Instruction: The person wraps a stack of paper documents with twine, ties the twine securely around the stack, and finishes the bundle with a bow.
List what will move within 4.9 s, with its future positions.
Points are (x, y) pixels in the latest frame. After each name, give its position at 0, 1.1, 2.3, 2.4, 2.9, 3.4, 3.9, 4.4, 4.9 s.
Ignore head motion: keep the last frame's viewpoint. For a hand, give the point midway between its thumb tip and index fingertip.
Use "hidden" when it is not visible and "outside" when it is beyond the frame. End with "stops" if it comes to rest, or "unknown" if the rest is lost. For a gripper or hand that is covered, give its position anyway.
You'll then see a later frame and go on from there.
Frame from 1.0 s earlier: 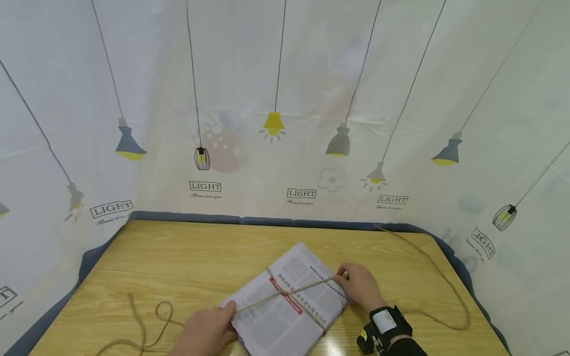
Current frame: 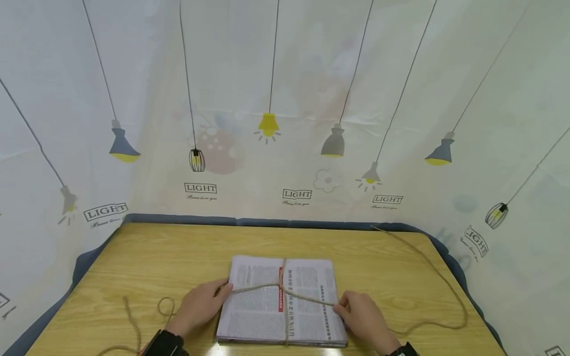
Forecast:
stack of folded newspapers: (282, 301) (283, 302) (282, 306) (282, 306) (281, 306) (282, 304) (283, 304) (285, 307) (287, 313)
long brown twine: (282, 287) (285, 290) (283, 296) (283, 296) (283, 297) (283, 297) (284, 300) (286, 301) (288, 306)
left hand: (236, 278) (234, 286) (232, 289) (232, 289) (232, 290) (232, 290) (234, 288) (234, 294) (236, 298)
right hand: (334, 303) (340, 295) (335, 297) (334, 297) (334, 296) (331, 286) (330, 289) (330, 289) (332, 295)

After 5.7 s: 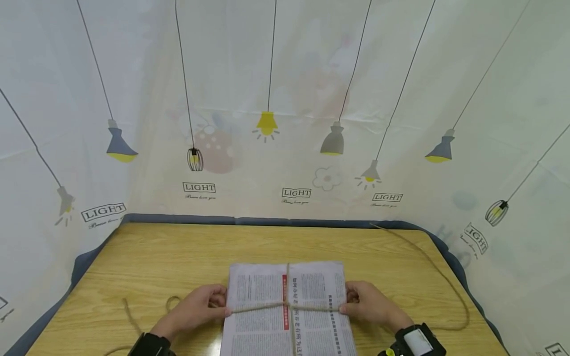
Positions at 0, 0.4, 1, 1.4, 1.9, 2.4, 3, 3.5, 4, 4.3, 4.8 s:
stack of folded newspapers: (289, 311) (289, 305) (290, 294) (291, 284) (292, 277) (288, 297) (287, 310) stops
long brown twine: (289, 306) (289, 300) (291, 289) (293, 283) (295, 273) (292, 296) (291, 301) stops
left hand: (236, 297) (235, 293) (236, 282) (235, 274) (228, 267) (231, 282) (238, 300) (238, 300) (229, 294) (221, 296) (224, 303)
right hand: (335, 295) (336, 289) (339, 279) (342, 276) (342, 271) (343, 284) (331, 296) (333, 298) (346, 299) (351, 302) (353, 300)

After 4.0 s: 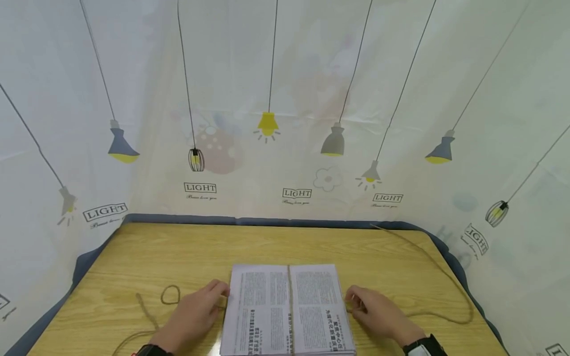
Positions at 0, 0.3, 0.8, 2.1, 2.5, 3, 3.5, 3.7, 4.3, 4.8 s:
left hand: (229, 294) (222, 296) (225, 303) (178, 290) (167, 284) (156, 256) (171, 245) (181, 240) (219, 236) (257, 254)
right hand: (346, 299) (352, 302) (353, 301) (353, 292) (353, 292) (353, 292) (354, 289) (351, 287) (314, 279) (275, 274)

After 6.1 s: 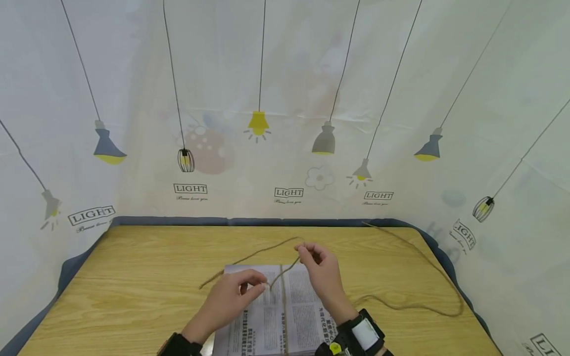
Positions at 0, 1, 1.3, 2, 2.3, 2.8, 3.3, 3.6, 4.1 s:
long brown twine: (281, 275) (283, 284) (284, 287) stops
left hand: (268, 279) (243, 280) (241, 284) (240, 288) stops
right hand: (298, 244) (364, 247) (378, 248) (385, 274) (389, 281) (386, 282) (391, 280) (406, 289) (425, 297)

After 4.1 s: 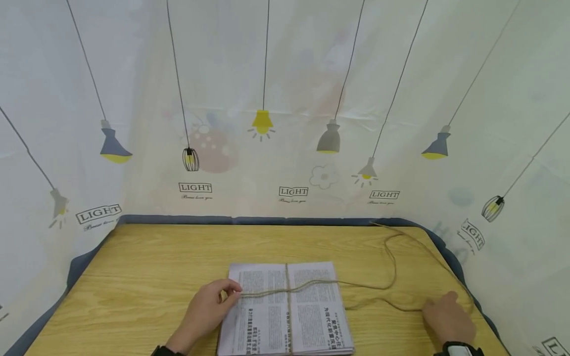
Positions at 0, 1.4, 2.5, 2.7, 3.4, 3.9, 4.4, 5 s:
long brown twine: (289, 290) (288, 290) (289, 290) (289, 291) (347, 268) (348, 269) (343, 268) (289, 290)
left hand: (244, 287) (239, 289) (251, 285) (262, 277) (340, 270) (336, 257) (321, 244) (272, 229)

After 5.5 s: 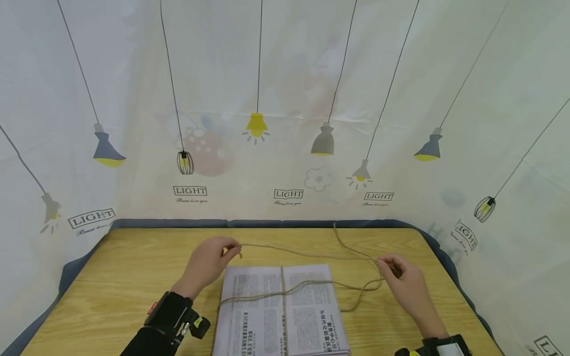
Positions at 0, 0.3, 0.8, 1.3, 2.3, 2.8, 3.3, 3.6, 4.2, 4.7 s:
left hand: (244, 247) (244, 247) (251, 253) (253, 255) (260, 261) (258, 267) (260, 271) (261, 272) (271, 283) (275, 288)
right hand: (372, 257) (365, 257) (352, 262) (343, 256) (282, 319) (283, 317) (282, 317) (282, 315) (281, 314) (285, 312)

